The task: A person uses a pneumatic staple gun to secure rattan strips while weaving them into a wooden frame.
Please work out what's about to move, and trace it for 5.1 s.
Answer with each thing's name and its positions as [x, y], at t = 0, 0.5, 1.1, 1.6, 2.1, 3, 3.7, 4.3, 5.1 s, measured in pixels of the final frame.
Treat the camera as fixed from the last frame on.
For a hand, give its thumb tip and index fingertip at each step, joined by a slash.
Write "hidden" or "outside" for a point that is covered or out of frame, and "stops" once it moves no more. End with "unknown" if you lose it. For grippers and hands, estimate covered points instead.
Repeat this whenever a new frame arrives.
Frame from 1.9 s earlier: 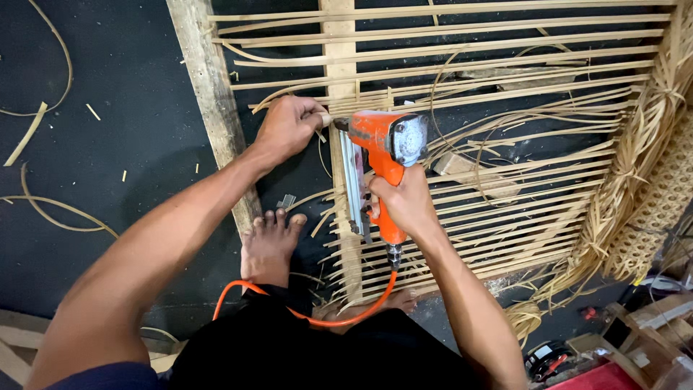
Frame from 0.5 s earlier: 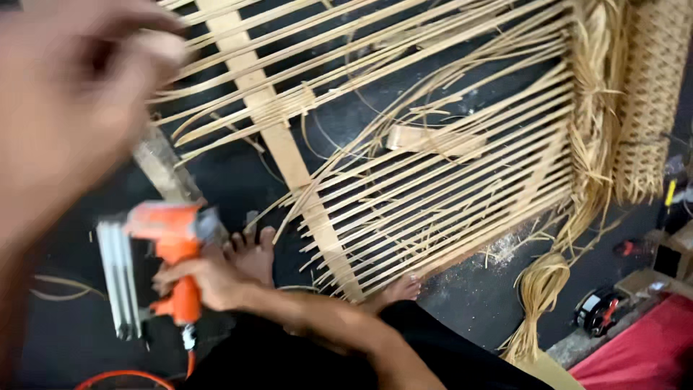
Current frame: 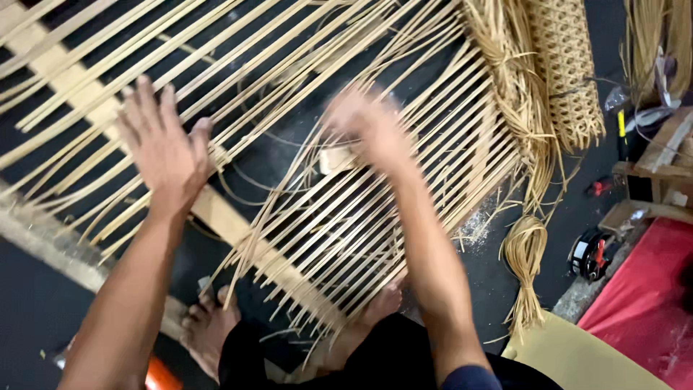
small rattan spacer jig: [214, 158] [214, 158] [214, 158] [214, 158] [214, 158] [249, 203] [219, 175] [212, 177] [206, 180]
long rattan strip: hidden [344, 111] [344, 105] [357, 86] [330, 105] [283, 107] [282, 115] [284, 113] [300, 113]
left hand: [207, 124]/[165, 82] [217, 104]/[182, 84] [212, 111]/[178, 85] [253, 153]/[253, 141] [234, 207]/[240, 202] [168, 205]/[177, 209] [188, 215]/[192, 218] stops
right hand: [349, 128]/[345, 129] outside [439, 15]/[439, 8] [258, 191]/[264, 188] [202, 242]/[194, 235] [215, 203]/[239, 191] [203, 188]/[213, 168] [192, 194]/[208, 161] [189, 196]/[203, 140]

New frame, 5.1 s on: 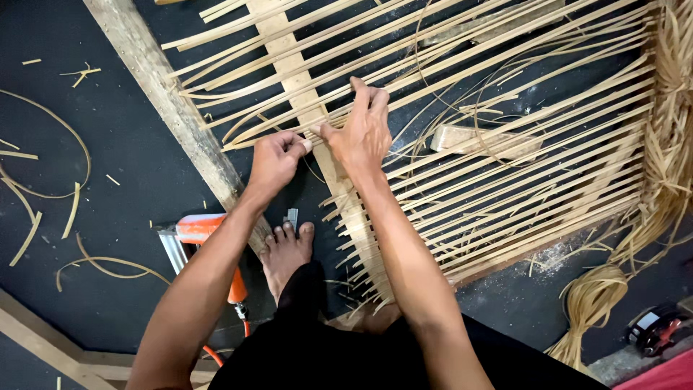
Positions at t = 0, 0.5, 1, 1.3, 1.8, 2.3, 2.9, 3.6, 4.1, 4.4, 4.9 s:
orange pneumatic staple gun: [199, 249] [199, 249] [204, 249] [221, 279] [318, 260] [365, 173] [353, 173] [348, 174] [356, 176] [351, 177] [345, 182]
small rattan spacer jig: [330, 121] [333, 121] [348, 118] stops
right hand: [320, 131]/[353, 81] [321, 132]/[359, 83] [226, 293]/[235, 272] [215, 295]/[216, 274] [294, 294]/[294, 284] [368, 169]/[365, 212] [350, 170]/[354, 213] [339, 173]/[349, 218] [356, 176]/[356, 213] [349, 177]/[351, 221] [336, 184]/[344, 215]

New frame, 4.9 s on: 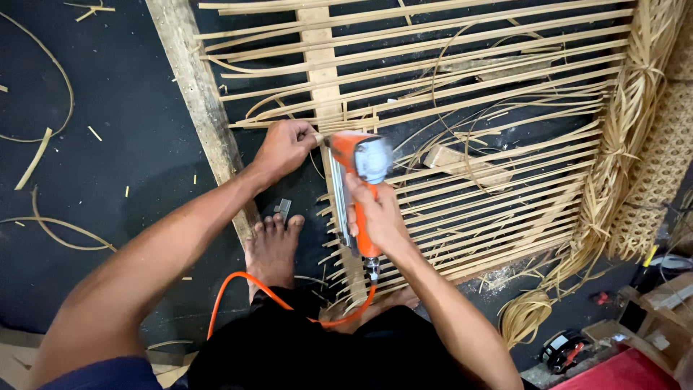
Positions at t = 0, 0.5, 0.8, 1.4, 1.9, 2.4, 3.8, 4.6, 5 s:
orange pneumatic staple gun: [360, 178] [327, 195] [209, 254] [205, 241] [202, 229] stops
small rattan spacer jig: [353, 120] [353, 120] [353, 120] [353, 120] [353, 120] [353, 120] hidden [389, 129] [359, 71]
long rattan strip: hidden hidden hidden [476, 135] [469, 139] [549, 122] [481, 109] [482, 118] [470, 98]
left hand: [318, 138]/[319, 141] [205, 112]/[191, 104] [398, 106]/[392, 71] [417, 94]/[395, 62] [407, 88]/[391, 54] [403, 89]/[392, 52] [336, 130]/[332, 138] [324, 145]/[321, 152] [321, 99]/[309, 115]
right hand: [352, 178]/[353, 209] [329, 213]/[332, 224] [211, 260]/[210, 260] [607, 104]/[613, 99] [591, 100]/[601, 97] [517, 135]/[520, 129] [349, 158]/[358, 157] [405, 132]/[416, 117] [413, 95]/[436, 72]

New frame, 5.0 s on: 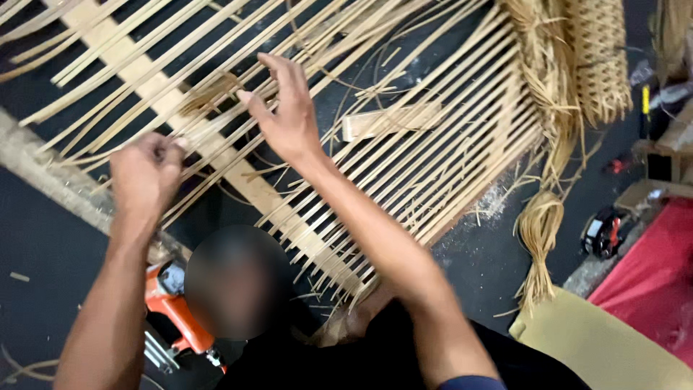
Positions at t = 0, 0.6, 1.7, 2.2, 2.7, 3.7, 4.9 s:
long rattan strip: [325, 63] [319, 77] [350, 53] [374, 84] [380, 89] [366, 71] [349, 112]
bunch of loose rattan strips: [417, 49] [417, 49] [409, 42] [421, 45] [392, 78] [388, 95] [406, 84]
left hand: [178, 144]/[179, 164] [194, 160]/[189, 174] [174, 152]/[171, 164] [222, 192]/[229, 205] [236, 208]/[236, 212] [224, 184]/[221, 185] [231, 217]/[226, 225]
right hand: [246, 97]/[263, 61] [517, 46]/[511, 34] outside [438, 11]/[435, 14] [281, 179]/[269, 173] [248, 203]/[228, 215] [307, 172]/[308, 160]

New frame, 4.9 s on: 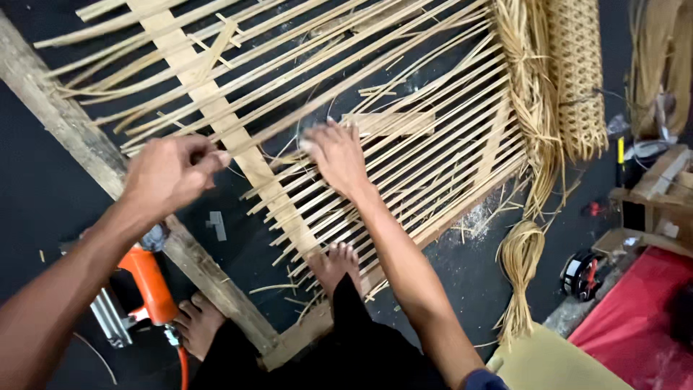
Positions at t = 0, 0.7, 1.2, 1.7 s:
long rattan strip: [352, 80] [340, 56] hidden hidden
bunch of loose rattan strips: [406, 78] [382, 74] [386, 52] [409, 67]
left hand: [223, 161]/[216, 171] [209, 132]/[208, 150] [305, 114]/[299, 119] outside
right hand: [302, 148]/[305, 140] [245, 141]/[242, 142] [224, 161]/[219, 170] [486, 45]/[490, 42]

